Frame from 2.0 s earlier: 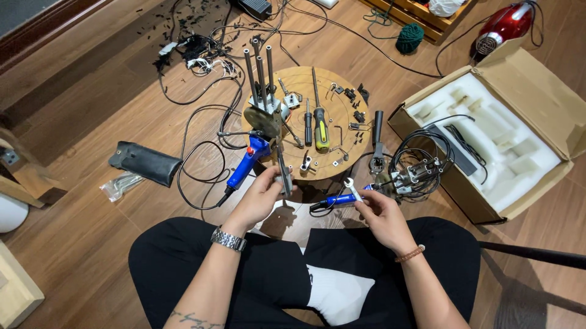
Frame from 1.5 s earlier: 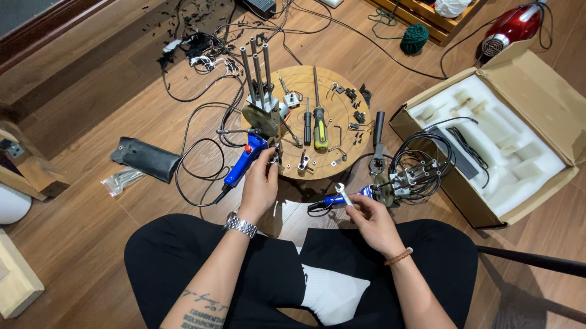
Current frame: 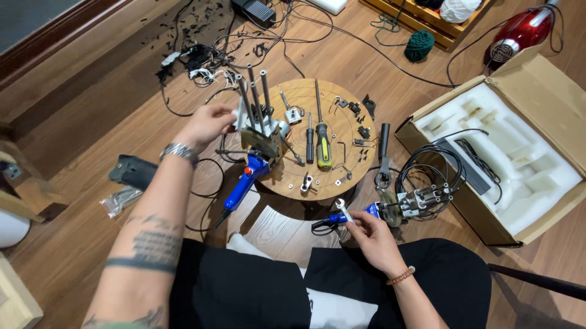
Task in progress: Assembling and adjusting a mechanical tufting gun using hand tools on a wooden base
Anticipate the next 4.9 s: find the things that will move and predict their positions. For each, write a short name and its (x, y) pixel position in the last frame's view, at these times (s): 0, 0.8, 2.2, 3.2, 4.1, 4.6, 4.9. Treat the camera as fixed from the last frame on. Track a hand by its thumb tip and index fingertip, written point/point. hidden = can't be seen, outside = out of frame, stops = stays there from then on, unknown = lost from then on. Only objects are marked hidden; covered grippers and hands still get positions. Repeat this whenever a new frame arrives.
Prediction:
metal slider block with scissor blades: (240, 114) (272, 104) (280, 111) stops
blue-handled tufting gun with coiled cord: (392, 209) (392, 209) (394, 209) (392, 205) (399, 193) stops
left hand: (237, 117)/(241, 116) (267, 104)/(271, 102) (382, 221)/(383, 200) (380, 222)/(378, 200) (390, 209)/(386, 189) (397, 205)/(388, 187) (398, 206)/(389, 187)
right hand: (348, 224)/(343, 216) (346, 219)/(342, 212) (405, 234)/(409, 235) (395, 216)/(399, 220) (412, 204)/(417, 206) (414, 202)/(419, 204) (419, 206)/(424, 209)

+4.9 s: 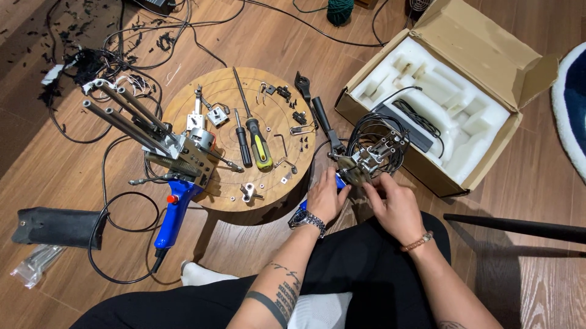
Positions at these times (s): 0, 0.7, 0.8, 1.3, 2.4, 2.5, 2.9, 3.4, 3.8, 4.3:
small silver wrench: hidden hidden (369, 175) (367, 172) (370, 173) (370, 172) (386, 169) (409, 165) (414, 157) (406, 159)
blue-handled tufting gun with coiled cord: (352, 170) (351, 170) (352, 171) (352, 170) (351, 171) (351, 171) (352, 171) (360, 170) (365, 169) (360, 174)
left hand: (349, 188)/(337, 170) (349, 187)/(335, 170) (349, 187)/(336, 171) (349, 187)/(336, 170) (350, 188)/(337, 171) (350, 188)/(337, 171) (351, 187)/(338, 171) (367, 177)/(352, 156) (369, 167)/(365, 163) (375, 177)/(360, 166)
right hand: (366, 188)/(372, 190) (369, 187)/(371, 187) (373, 187)/(374, 187) (369, 183)/(369, 183) (368, 179)/(375, 196) (369, 180)/(376, 198) (376, 185)/(389, 191) (394, 172)/(403, 193) (395, 158)/(393, 161) (386, 164)/(386, 155)

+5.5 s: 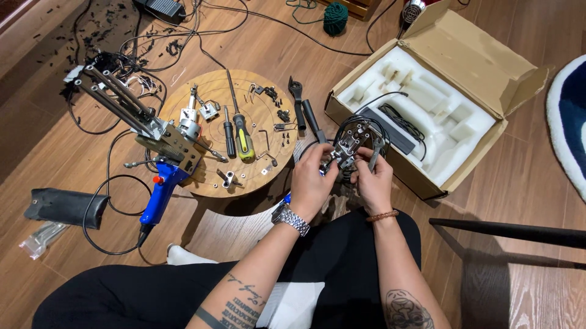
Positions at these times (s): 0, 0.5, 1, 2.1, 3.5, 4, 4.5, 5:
small silver nut: hidden hidden hidden hidden (214, 185) (215, 186) (242, 175) (242, 175)
left hand: (336, 163)/(333, 150) (333, 159)/(333, 154) (332, 157)/(333, 155) (309, 174)/(306, 163) (216, 191)/(213, 185) (217, 189)/(216, 186) (250, 203)/(249, 198) (252, 185)/(255, 184)

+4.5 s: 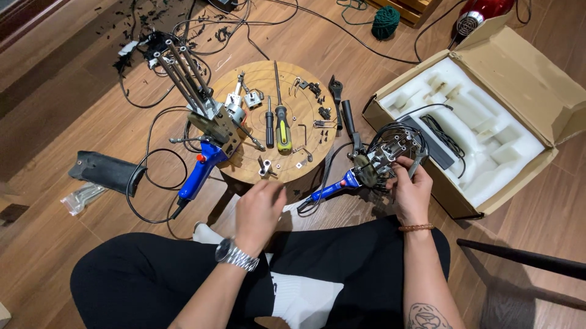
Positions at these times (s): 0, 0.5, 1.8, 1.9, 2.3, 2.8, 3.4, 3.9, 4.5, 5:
small silver wrench: (415, 165) (415, 166) (420, 171) (418, 171) (416, 170) (417, 171) (420, 171) (435, 172) (418, 166) (406, 165)
metal slider block with scissor blades: (382, 160) (382, 160) (382, 160) (382, 160) (382, 160) (382, 160) (382, 160) (382, 160) (381, 160) (394, 145)
left hand: (285, 193)/(285, 189) (288, 176)/(290, 176) (373, 166)/(372, 156) (367, 168)/(367, 159) (361, 151)/(363, 144) (342, 147)/(336, 133) (357, 148)/(356, 142) (384, 203)/(389, 195) (386, 172)/(371, 150) (403, 156)/(395, 135)
right hand: (396, 167)/(395, 160) (397, 166)/(396, 160) (395, 164)/(404, 157) (392, 164)/(402, 156) (389, 164)/(397, 158) (391, 164)/(399, 157) (396, 166)/(402, 158) (422, 164)/(417, 159) (394, 171)/(400, 159) (382, 175)/(390, 166)

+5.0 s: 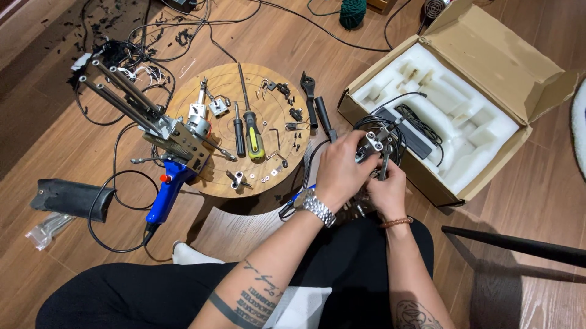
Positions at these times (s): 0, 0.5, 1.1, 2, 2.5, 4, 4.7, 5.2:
small silver wrench: (385, 163) (384, 166) (394, 186) (327, 194) (291, 185) (286, 173) (284, 172) (218, 210)
metal slider block with scissor blades: (371, 143) (335, 141) (289, 190) (259, 204) (246, 214) (237, 227) (234, 226) (191, 213)
blue-handled tufting gun with coiled cord: (355, 170) (355, 169) (342, 170) stops
left hand: (378, 158)/(368, 137) (347, 162)/(348, 141) (288, 220)/(309, 184) (255, 235)/(281, 200) (242, 222)/(260, 222) (231, 235)/(249, 245) (225, 234)/(242, 241) (190, 217)/(206, 215)
right hand: (361, 174)/(368, 165) (352, 174)/(370, 163) (380, 175)/(381, 169) (322, 189)/(320, 184) (300, 195)/(297, 181) (293, 181)/(292, 167) (292, 180)/(291, 167) (238, 223)/(226, 206)

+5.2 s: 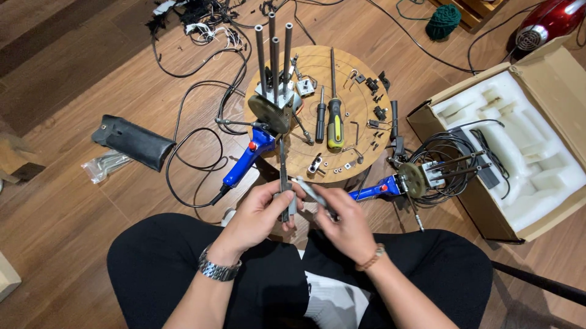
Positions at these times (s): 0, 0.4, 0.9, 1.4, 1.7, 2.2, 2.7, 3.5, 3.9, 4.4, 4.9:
small silver wrench: (309, 191) (283, 169) (274, 168) (266, 166) (266, 166) (282, 179) (280, 164) (270, 163) stops
metal slider block with scissor blades: (285, 187) (277, 181) (261, 170) (226, 154) (222, 150) (233, 154) (237, 154) (228, 18) outside outside outside
left hand: (292, 192)/(304, 194) (283, 187)/(299, 181) (260, 187)/(273, 158) (237, 169)/(225, 140) (235, 165)/(223, 142) (246, 169)/(234, 145) (252, 172)/(238, 149) (261, 71)/(228, 30) (275, 37)/outside (269, 38)/outside (249, 58)/outside
right hand: (318, 208)/(311, 188) (291, 206)/(290, 180) (288, 190)/(289, 186) (281, 186)/(275, 175) (282, 185)/(275, 174) (285, 189)/(287, 184) (274, 196)/(281, 174) (282, 160)/(283, 144) (293, 77)/(291, 52) (276, 52)/outside (260, 62)/outside

